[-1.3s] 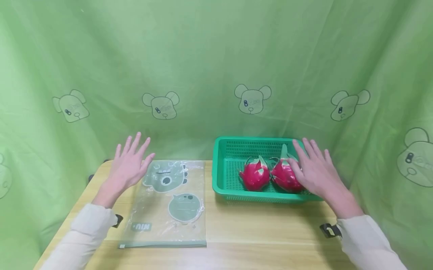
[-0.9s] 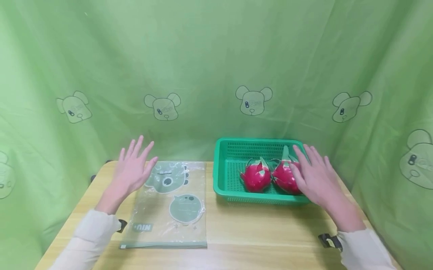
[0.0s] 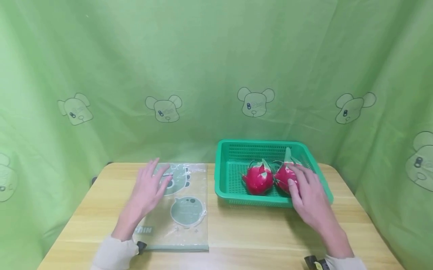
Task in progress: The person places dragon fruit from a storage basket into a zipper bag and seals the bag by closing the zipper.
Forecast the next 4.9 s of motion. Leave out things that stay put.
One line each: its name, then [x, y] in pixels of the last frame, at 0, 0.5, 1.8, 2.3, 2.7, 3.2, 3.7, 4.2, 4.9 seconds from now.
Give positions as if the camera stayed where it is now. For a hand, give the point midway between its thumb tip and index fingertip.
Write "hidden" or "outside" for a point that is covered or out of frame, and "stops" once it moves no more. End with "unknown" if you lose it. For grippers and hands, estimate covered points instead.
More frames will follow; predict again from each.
clear zipper bag with green print: [172, 207] [172, 207] [172, 207] [172, 207] [171, 204] [170, 203] [169, 199] [167, 192] [167, 184]
left hand: [181, 171] [186, 186] [197, 221] [195, 231] [193, 230] [188, 223] [184, 210] [176, 200] [165, 190]
right hand: [297, 173] [287, 181] [278, 194] stops

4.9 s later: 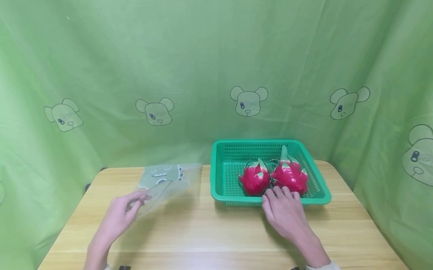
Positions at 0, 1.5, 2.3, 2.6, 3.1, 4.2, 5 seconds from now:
clear zipper bag with green print: [161, 188] [133, 177] [122, 187] [115, 190] [109, 194] [146, 183] [163, 186]
left hand: [159, 195] [127, 177] [107, 180] [100, 181] [97, 173] [145, 161] [172, 164]
right hand: [274, 197] [274, 196] [273, 197] [274, 197] [273, 196] [272, 197] [200, 173]

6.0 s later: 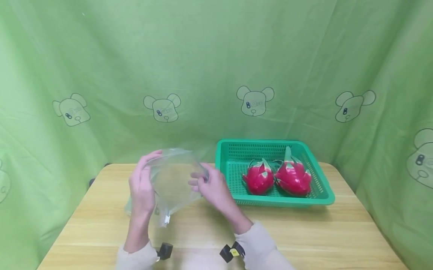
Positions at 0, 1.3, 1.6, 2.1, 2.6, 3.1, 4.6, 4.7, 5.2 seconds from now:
clear zipper bag with green print: [170, 184] [180, 186] [179, 182] [175, 171] [174, 170] [175, 176] [170, 178] stops
left hand: [166, 159] [178, 173] [172, 165] [166, 147] [167, 144] [168, 145] [168, 149] stops
right hand: [208, 169] [214, 151] [215, 152] [211, 151] [194, 186] [204, 193] [243, 142] [246, 140] [253, 143]

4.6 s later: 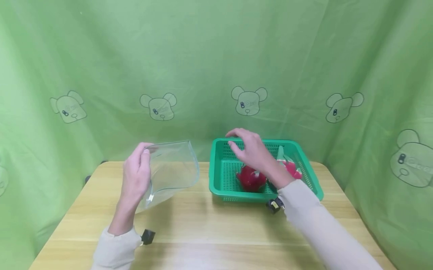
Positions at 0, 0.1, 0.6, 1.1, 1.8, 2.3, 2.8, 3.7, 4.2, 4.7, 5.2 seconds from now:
red dragon fruit: [251, 177] [251, 177] [251, 177] [251, 177] [249, 178] [247, 179] [246, 180] [245, 180] [246, 179] [246, 172] [247, 158]
right hand: [237, 140] [239, 139] [247, 142] [256, 161] [254, 169] [251, 171] [249, 173] [248, 174] [249, 170] [253, 161] [256, 147]

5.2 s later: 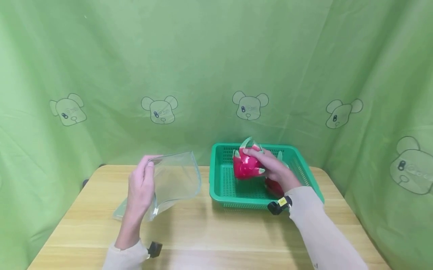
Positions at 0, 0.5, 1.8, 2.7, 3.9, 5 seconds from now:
red dragon fruit: [248, 163] [252, 153] [260, 162] [255, 165] [244, 162] [230, 165]
right hand: [257, 151] [268, 140] [286, 152] [279, 154] [268, 151] [255, 158]

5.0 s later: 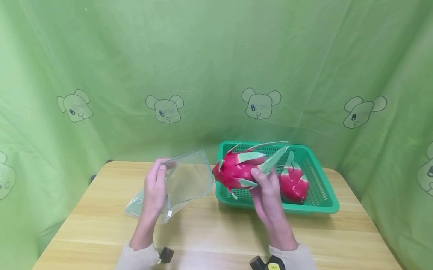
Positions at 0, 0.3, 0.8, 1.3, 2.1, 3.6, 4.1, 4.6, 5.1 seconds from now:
clear zipper bag with green print: [176, 184] [176, 185] [175, 185] [176, 185] [177, 187] [178, 194] stops
red dragon fruit: [238, 170] [233, 172] [235, 183] [230, 184] [216, 177] [202, 192] [197, 190] [190, 191] [187, 195]
left hand: [181, 163] [181, 163] [181, 162] [182, 162] [184, 164] [192, 165] stops
right hand: [265, 163] [261, 163] [267, 161] [270, 161] [259, 154] [225, 170] [223, 172] [211, 181] [203, 186]

